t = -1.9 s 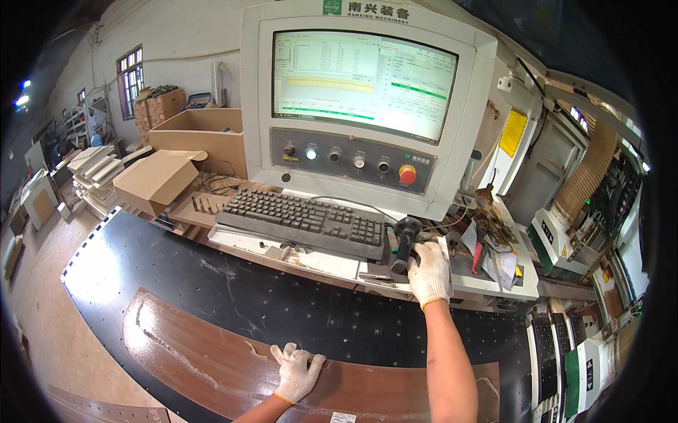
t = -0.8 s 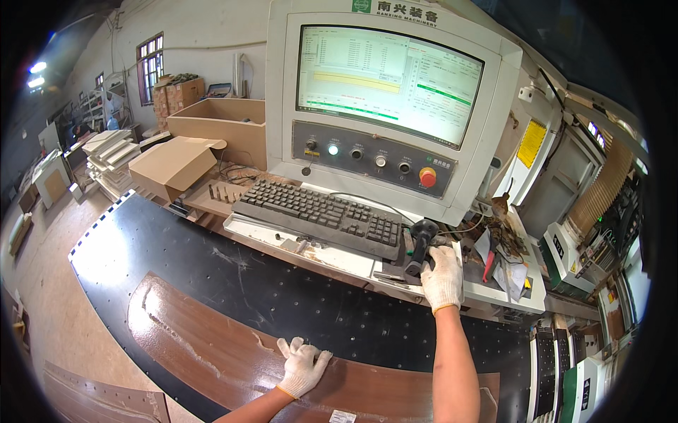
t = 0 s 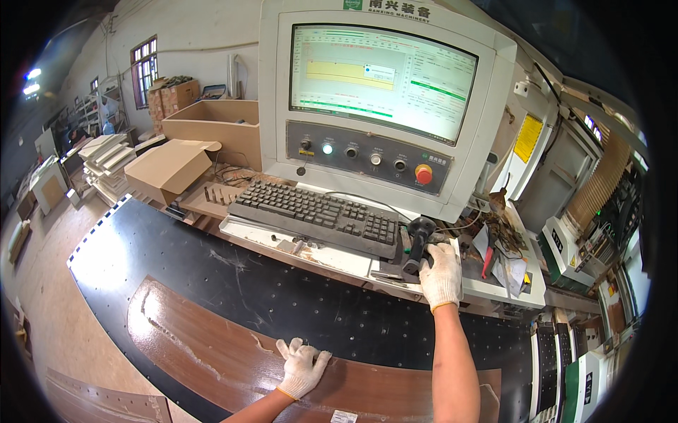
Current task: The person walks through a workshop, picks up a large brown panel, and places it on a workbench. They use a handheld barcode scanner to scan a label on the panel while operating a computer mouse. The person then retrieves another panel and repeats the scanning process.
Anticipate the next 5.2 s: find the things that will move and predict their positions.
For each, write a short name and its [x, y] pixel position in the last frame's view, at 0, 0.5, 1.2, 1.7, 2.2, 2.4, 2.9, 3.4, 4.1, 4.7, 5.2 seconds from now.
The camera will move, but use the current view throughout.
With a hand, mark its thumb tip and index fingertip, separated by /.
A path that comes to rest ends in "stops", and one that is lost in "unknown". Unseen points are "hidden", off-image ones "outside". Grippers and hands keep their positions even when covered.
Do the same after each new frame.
black handheld barcode scanner: [418, 241] [418, 241] [350, 280] [305, 349] [319, 365] stops
left hand: [326, 357]/[324, 359] [326, 356]/[322, 358] [347, 323]/[341, 334] [320, 359]/[321, 355] [331, 382]/[332, 364] stops
right hand: [424, 262]/[430, 248] [426, 251]/[442, 237] [361, 318]/[370, 292] [414, 260]/[426, 243] [424, 262]/[428, 246] stops

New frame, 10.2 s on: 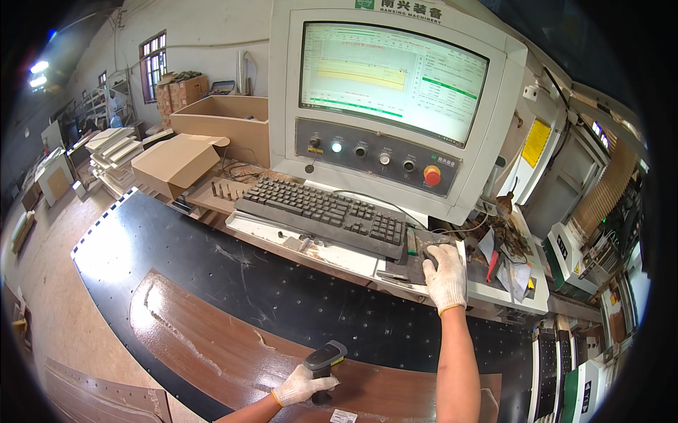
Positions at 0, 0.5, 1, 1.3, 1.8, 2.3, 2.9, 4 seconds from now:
black handheld barcode scanner: [324, 363] [324, 363] [323, 363] [321, 363] [317, 369] [246, 405] outside [320, 422]
black computer mouse: [436, 258] [436, 257] [435, 256] [435, 255] [438, 256] [447, 245] hidden [437, 257]
left hand: [334, 382]/[337, 366] [335, 382]/[336, 367] [334, 382]/[335, 366] [334, 382]/[335, 366] [329, 390]/[330, 371] outside/[248, 421] outside outside

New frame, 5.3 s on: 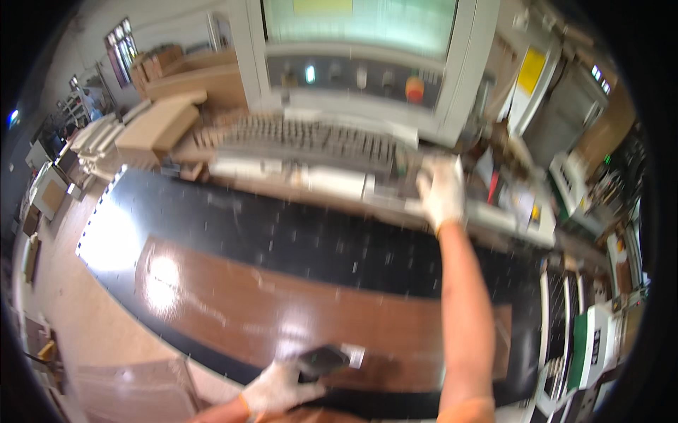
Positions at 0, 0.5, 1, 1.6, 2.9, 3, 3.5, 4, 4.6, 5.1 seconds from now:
black handheld barcode scanner: [320, 363] [308, 374] [319, 367] [334, 364] [302, 373] [301, 377] [302, 403] [231, 386] [201, 354] [169, 329]
left hand: [327, 388]/[323, 376] [316, 399]/[306, 392] [329, 391]/[330, 373] [338, 392]/[343, 368] [312, 392]/[310, 373] [313, 394]/[310, 381] [308, 409]/[296, 396] [238, 392]/[227, 377] [218, 363]/[203, 348] [180, 335]/[171, 323]
right hand: [423, 175]/[428, 162] [423, 168]/[426, 159] [420, 176]/[427, 162] [421, 179]/[427, 164] [437, 302]/[445, 289] [436, 303]/[443, 292] [431, 323]/[444, 310] [366, 342]/[382, 332] [362, 346]/[373, 341] [295, 316]/[302, 299]

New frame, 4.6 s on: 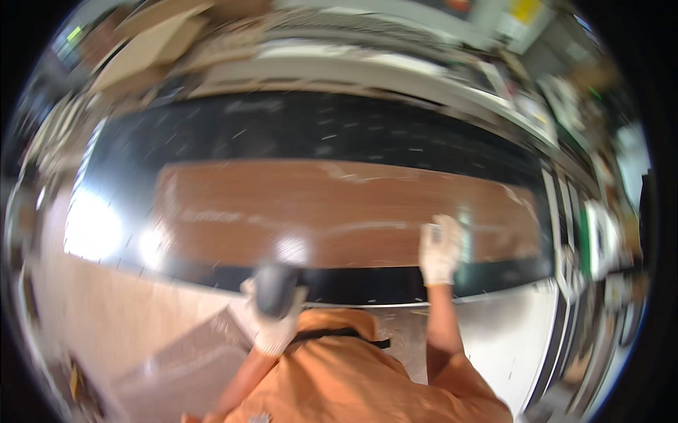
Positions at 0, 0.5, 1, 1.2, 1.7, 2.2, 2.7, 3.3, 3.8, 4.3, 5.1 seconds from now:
black handheld barcode scanner: [275, 290] [221, 276] [197, 309] [217, 302] [235, 313] [275, 334] [217, 350] [110, 325] [87, 323] [67, 202] [115, 78]
left hand: [300, 292]/[276, 281] [240, 277]/[221, 267] [205, 311]/[206, 317] [224, 306]/[226, 315] [243, 318]/[245, 322] [279, 334]/[283, 344] [220, 347]/[228, 352] [113, 323]/[116, 327] [89, 321]/[91, 321] [66, 207]/[66, 209] [112, 83]/[113, 83]
right hand: [431, 229]/[440, 222] [374, 206]/[378, 187] [209, 273]/[190, 259] [224, 305]/[196, 296] [215, 287]/[192, 291] [213, 284]/[190, 290] [160, 287]/[135, 277] [87, 204]/[77, 193] [105, 166]/[103, 147] [115, 172]/[110, 157] [119, 139]/[125, 145]

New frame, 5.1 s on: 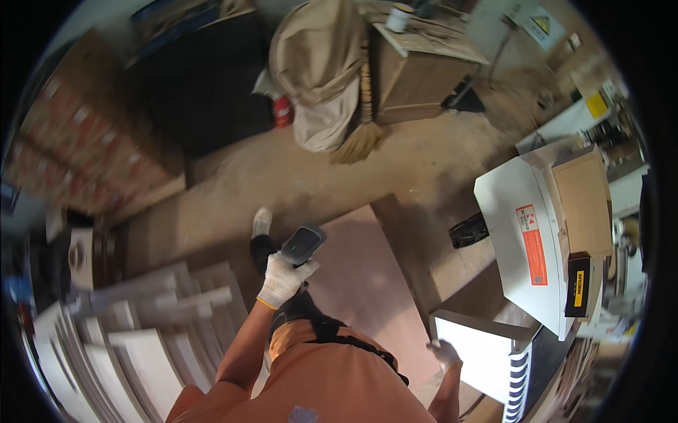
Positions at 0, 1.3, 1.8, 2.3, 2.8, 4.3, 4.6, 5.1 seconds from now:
black handheld barcode scanner: [301, 247] [496, 86] [518, 70] [496, 56] [514, 71] [494, 109] [468, 125] [389, 170]
left hand: [314, 267]/[310, 265] [498, 90]/[494, 89] [521, 74]/[518, 74] [500, 61]/[496, 59] [519, 74]/[515, 74] [496, 105]/[497, 112] [470, 116]/[469, 124] [392, 154]/[396, 166]
right hand: [428, 341]/[435, 339] [495, 130]/[498, 137] [539, 100]/[541, 103] [538, 46]/[539, 44] [521, 14]/[521, 12] [512, 44]/[511, 40] [524, 39]/[523, 34] [507, 60]/[498, 48]

